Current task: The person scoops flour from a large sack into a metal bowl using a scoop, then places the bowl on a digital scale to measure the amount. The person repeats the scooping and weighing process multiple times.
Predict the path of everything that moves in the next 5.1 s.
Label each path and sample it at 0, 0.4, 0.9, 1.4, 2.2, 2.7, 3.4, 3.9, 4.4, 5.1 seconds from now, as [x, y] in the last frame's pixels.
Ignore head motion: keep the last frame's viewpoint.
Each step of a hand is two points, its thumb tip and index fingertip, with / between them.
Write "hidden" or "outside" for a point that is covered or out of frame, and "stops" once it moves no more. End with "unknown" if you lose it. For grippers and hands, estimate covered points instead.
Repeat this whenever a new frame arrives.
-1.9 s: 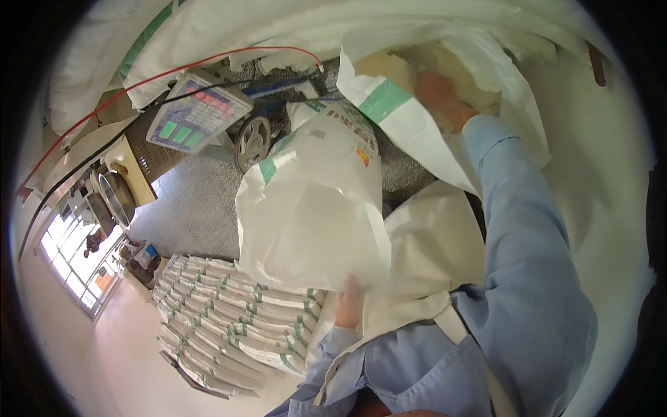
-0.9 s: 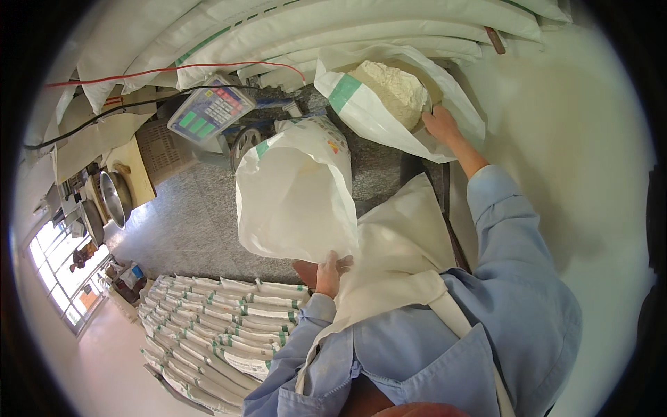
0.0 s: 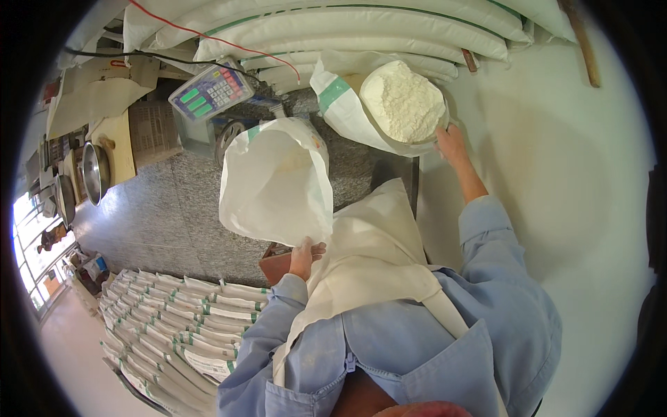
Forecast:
metal flour scoop: [404, 106] [408, 105] [334, 159] [302, 164] [407, 93] [392, 100] [384, 95] [363, 101] [350, 106] [372, 111]
white woven sack with green stripe and printed logo: [278, 181] [281, 181] [284, 183] [295, 174] [289, 183] stops
left hand: [308, 237]/[319, 243] [315, 231]/[326, 236] [327, 222]/[339, 228] [328, 211]/[340, 216] [310, 235]/[326, 239] [301, 272]/[317, 274] [293, 281]/[306, 282] [291, 282]/[299, 282] [285, 280]/[298, 283] [277, 275]/[290, 278]
right hand: [439, 128]/[438, 135] [454, 130]/[452, 134] [373, 152]/[385, 152] [318, 154]/[329, 140] [417, 89]/[418, 84] [398, 108]/[402, 108] [388, 102]/[388, 101] [375, 110]/[375, 110] [370, 108]/[371, 110] [404, 119]/[409, 119]

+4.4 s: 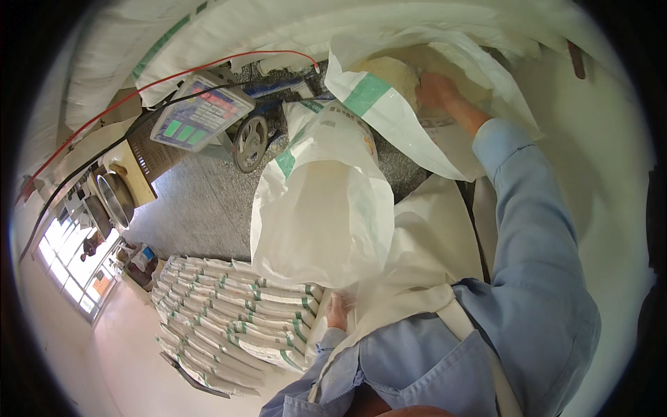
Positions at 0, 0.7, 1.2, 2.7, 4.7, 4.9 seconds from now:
metal flour scoop: [394, 83] [427, 97] [457, 98] [350, 185] [416, 89] [414, 85]
left hand: [332, 294]/[346, 292] [324, 290]/[338, 288] [325, 289]/[339, 287] [346, 243]/[353, 240] [345, 301]/[353, 303] [340, 304]/[350, 308]
right hand: [421, 87]/[422, 87] [470, 111]/[475, 108] [502, 124]/[501, 125] [366, 178]/[384, 176] [431, 100]/[433, 102] [420, 104]/[422, 103]

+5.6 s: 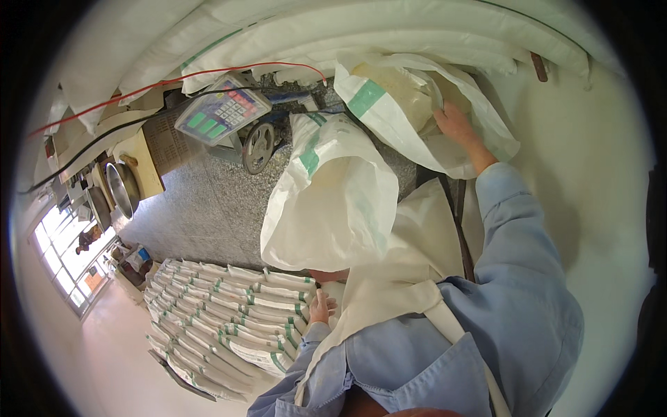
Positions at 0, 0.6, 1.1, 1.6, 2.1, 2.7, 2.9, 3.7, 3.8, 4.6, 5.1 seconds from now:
metal flour scoop: [406, 98] [436, 104] [476, 101] [380, 184] [349, 195] [482, 121] [478, 105] [435, 82] [435, 80] [432, 83] [431, 86]
left hand: [318, 290]/[327, 294] [321, 288]/[329, 291] [325, 283]/[336, 288] [330, 298]/[344, 302] [343, 299]/[355, 299] [334, 285]/[347, 288] [334, 289]/[347, 294] [343, 309]/[350, 317] [343, 311]/[350, 318] [341, 299]/[347, 307] [338, 297]/[344, 306]
right hand: [438, 109]/[440, 109] [478, 127]/[477, 125] [519, 149]/[515, 145] [422, 186]/[428, 187] [368, 189]/[385, 188] [544, 146]/[556, 138] [512, 116]/[521, 101] [442, 92]/[446, 89] [439, 95]/[444, 89] [421, 98]/[427, 93] [449, 107]/[449, 101]

